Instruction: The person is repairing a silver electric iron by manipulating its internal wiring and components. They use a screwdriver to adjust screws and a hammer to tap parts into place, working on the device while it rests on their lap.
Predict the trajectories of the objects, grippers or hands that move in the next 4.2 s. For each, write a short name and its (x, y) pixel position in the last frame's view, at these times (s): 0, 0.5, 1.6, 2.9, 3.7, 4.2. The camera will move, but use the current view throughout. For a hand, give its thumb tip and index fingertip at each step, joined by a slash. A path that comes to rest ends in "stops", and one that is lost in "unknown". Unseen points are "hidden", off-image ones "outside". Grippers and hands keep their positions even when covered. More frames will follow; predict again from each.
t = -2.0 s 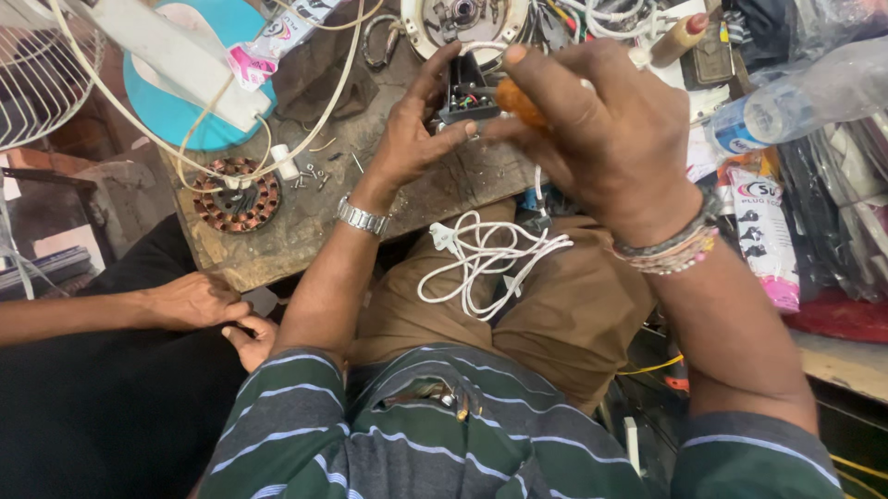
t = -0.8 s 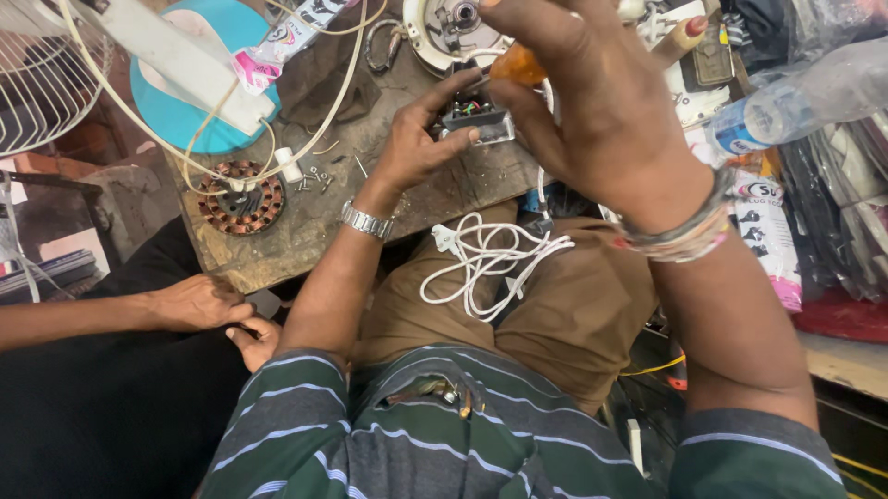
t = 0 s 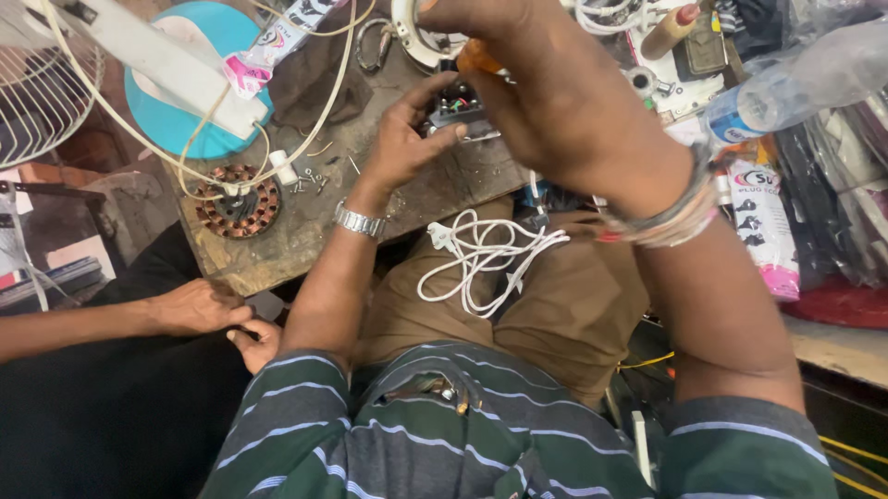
silver and black electric iron: (459, 108) (462, 114) (462, 110) (462, 114) (461, 121) (430, 113)
orange-handled screwdriver: (476, 60) (481, 67) (498, 72) (515, 56) (538, 50) (602, 34)
left hand: (463, 135)/(455, 80) (461, 135)/(453, 82) (472, 138)/(438, 46) (467, 137)/(457, 86) (473, 158)/(446, 83) (440, 167)/(396, 73)
right hand: (465, 84)/(453, 23) (495, 82)/(480, 25) (492, 75)/(478, 11) (473, 78)/outside (521, 67)/outside (609, 51)/(609, 43)

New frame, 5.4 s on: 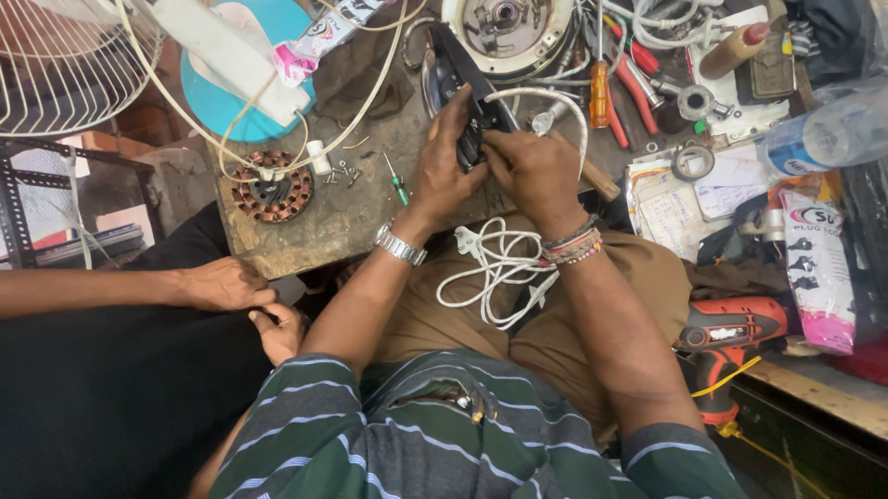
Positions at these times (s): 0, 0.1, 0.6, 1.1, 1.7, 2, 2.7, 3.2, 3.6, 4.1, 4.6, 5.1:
silver and black electric iron: (458, 86) (460, 86) (466, 106) (467, 112) (459, 96) (464, 114) (457, 102) (461, 111) stops
white power cord with plug: (497, 269) (497, 269) (497, 269) (497, 269) (497, 269) (497, 269) (497, 269) (497, 269) (497, 269) (497, 269) (516, 279) (517, 277)
left hand: (491, 161)/(463, 86) (491, 159)/(464, 86) (486, 167)/(456, 101) (485, 178)/(464, 126) (487, 177)/(468, 130) (489, 176)/(467, 132) (493, 186)/(474, 134) (487, 178)/(467, 135) (483, 177)/(463, 134) (486, 178)/(454, 128) (493, 176)/(447, 120) (491, 175)/(450, 120)
right hand: (485, 148)/(485, 137) (487, 145)/(487, 136) (488, 165)/(490, 143) (638, 119)/(752, 92) (439, 221)/(447, 185) (481, 221)/(530, 149) (463, 216)/(461, 166) (663, 93)/(789, 51) (517, 162)/(557, 110) (539, 177)/(552, 120) (542, 169)/(555, 127) (560, 150)/(652, 74)

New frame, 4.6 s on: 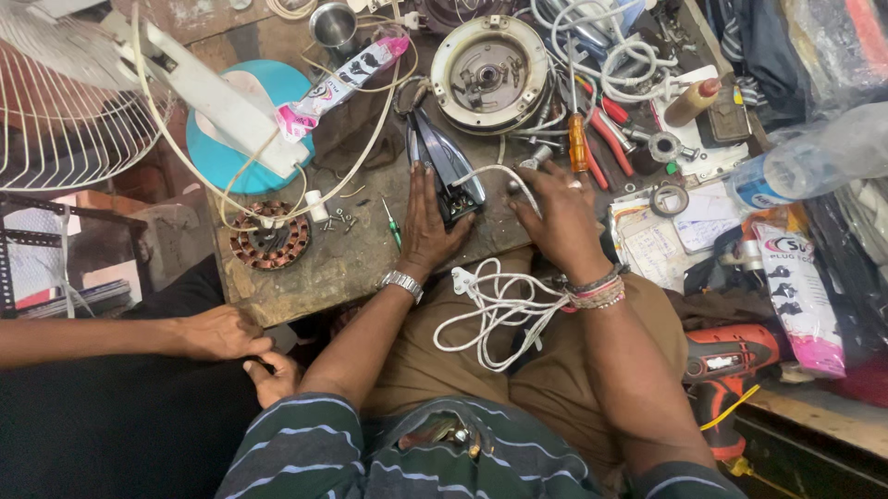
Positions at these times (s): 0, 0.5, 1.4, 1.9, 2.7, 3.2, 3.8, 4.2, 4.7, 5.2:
right hand: (513, 206)/(522, 169) (525, 188)/(594, 121) (602, 156)/(636, 123) (562, 169)/(560, 153) (638, 150)/(730, 119) (551, 174)/(550, 162) (519, 192)/(523, 170) (509, 201)/(508, 179) (474, 255)/(460, 242) (491, 227)/(480, 207)

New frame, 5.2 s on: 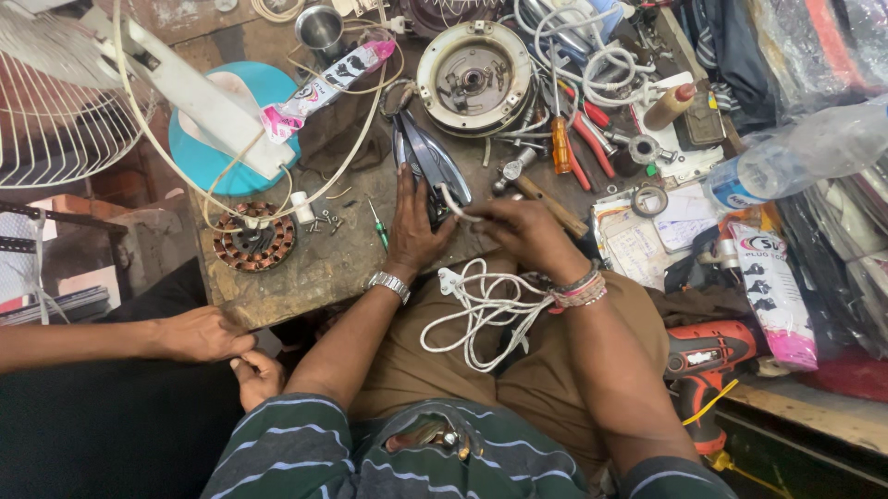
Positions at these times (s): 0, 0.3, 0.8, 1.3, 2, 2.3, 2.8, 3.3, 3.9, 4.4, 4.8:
white power cord with plug: (486, 308) (485, 308) (485, 310) (485, 310) (486, 307) (488, 307) (478, 298) (474, 293) (476, 295) (473, 300) (477, 302)
left hand: (456, 218)/(420, 170) (457, 217)/(422, 173) (456, 217)/(415, 169) (457, 218)/(415, 170) (457, 216)/(415, 167) (457, 216)/(416, 167) (454, 204)/(399, 156) (448, 203)/(400, 149) (440, 189)/(396, 136) (442, 190)/(432, 153) (445, 187)/(438, 151)
right hand: (479, 228)/(468, 209) (503, 203)/(500, 186) (595, 150)/(667, 118) (506, 194)/(514, 170) (501, 196)/(505, 174) (488, 207)/(495, 180) (483, 203)/(483, 171) (488, 153)/(489, 143) (490, 154)/(487, 142) (473, 168)/(482, 141) (475, 172)/(484, 141)

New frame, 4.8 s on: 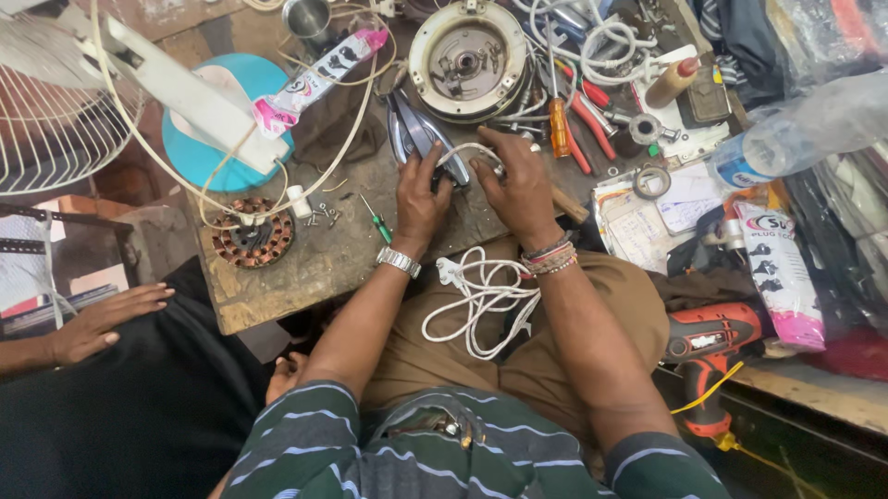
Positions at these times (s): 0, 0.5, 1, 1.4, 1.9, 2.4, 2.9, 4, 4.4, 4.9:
silver and black electric iron: (423, 139) (424, 141) (426, 146) (427, 142) (426, 142) (433, 153) (430, 156) stops
left hand: (446, 177)/(437, 142) (449, 184)/(439, 145) (448, 184)/(405, 132) (447, 183)/(405, 131) (452, 185)/(413, 124) (452, 172)/(404, 109) stops
right hand: (476, 162)/(483, 129) (474, 160)/(483, 128) (469, 170)/(470, 148) (469, 169)/(469, 149) (468, 171)/(469, 150) (515, 135)/(580, 94) (470, 170)/(475, 151) (459, 198)/(505, 138) (566, 136)/(626, 95) (550, 132)/(554, 119)

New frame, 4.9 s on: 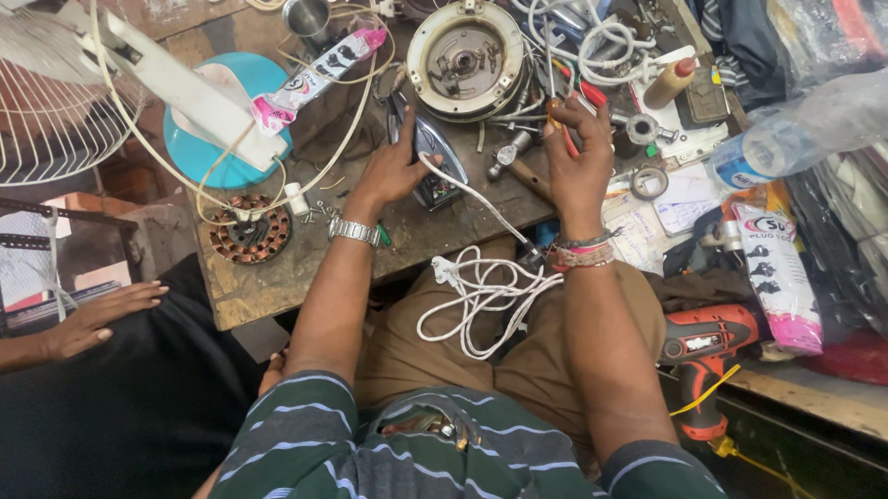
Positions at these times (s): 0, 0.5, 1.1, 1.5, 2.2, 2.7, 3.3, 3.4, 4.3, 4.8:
silver and black electric iron: (426, 155) (425, 153) (420, 141) (418, 142) (418, 142) (418, 142) (422, 138) (420, 139) (415, 133) (421, 141)
white power cord with plug: (480, 295) (480, 295) (480, 295) (492, 293) (489, 281) (470, 247) (486, 284) (485, 283) (482, 265) (478, 268)
left hand: (439, 159)/(404, 105) (440, 158)/(403, 101) (428, 174)/(389, 126) (537, 246)/(520, 230) (523, 234)/(517, 225) (474, 190)/(468, 184) (410, 148)/(417, 142) (401, 138)/(409, 133) (436, 176)/(417, 134) (435, 173)/(436, 146)
right hand: (548, 126)/(553, 113) (543, 126)/(549, 114) (585, 104)/(674, 85) (612, 103)/(669, 77) (565, 109)/(590, 75) (493, 208)/(497, 196) (571, 272)/(555, 275) (569, 263)/(544, 272) (481, 173)/(479, 171) (480, 182)/(495, 144)

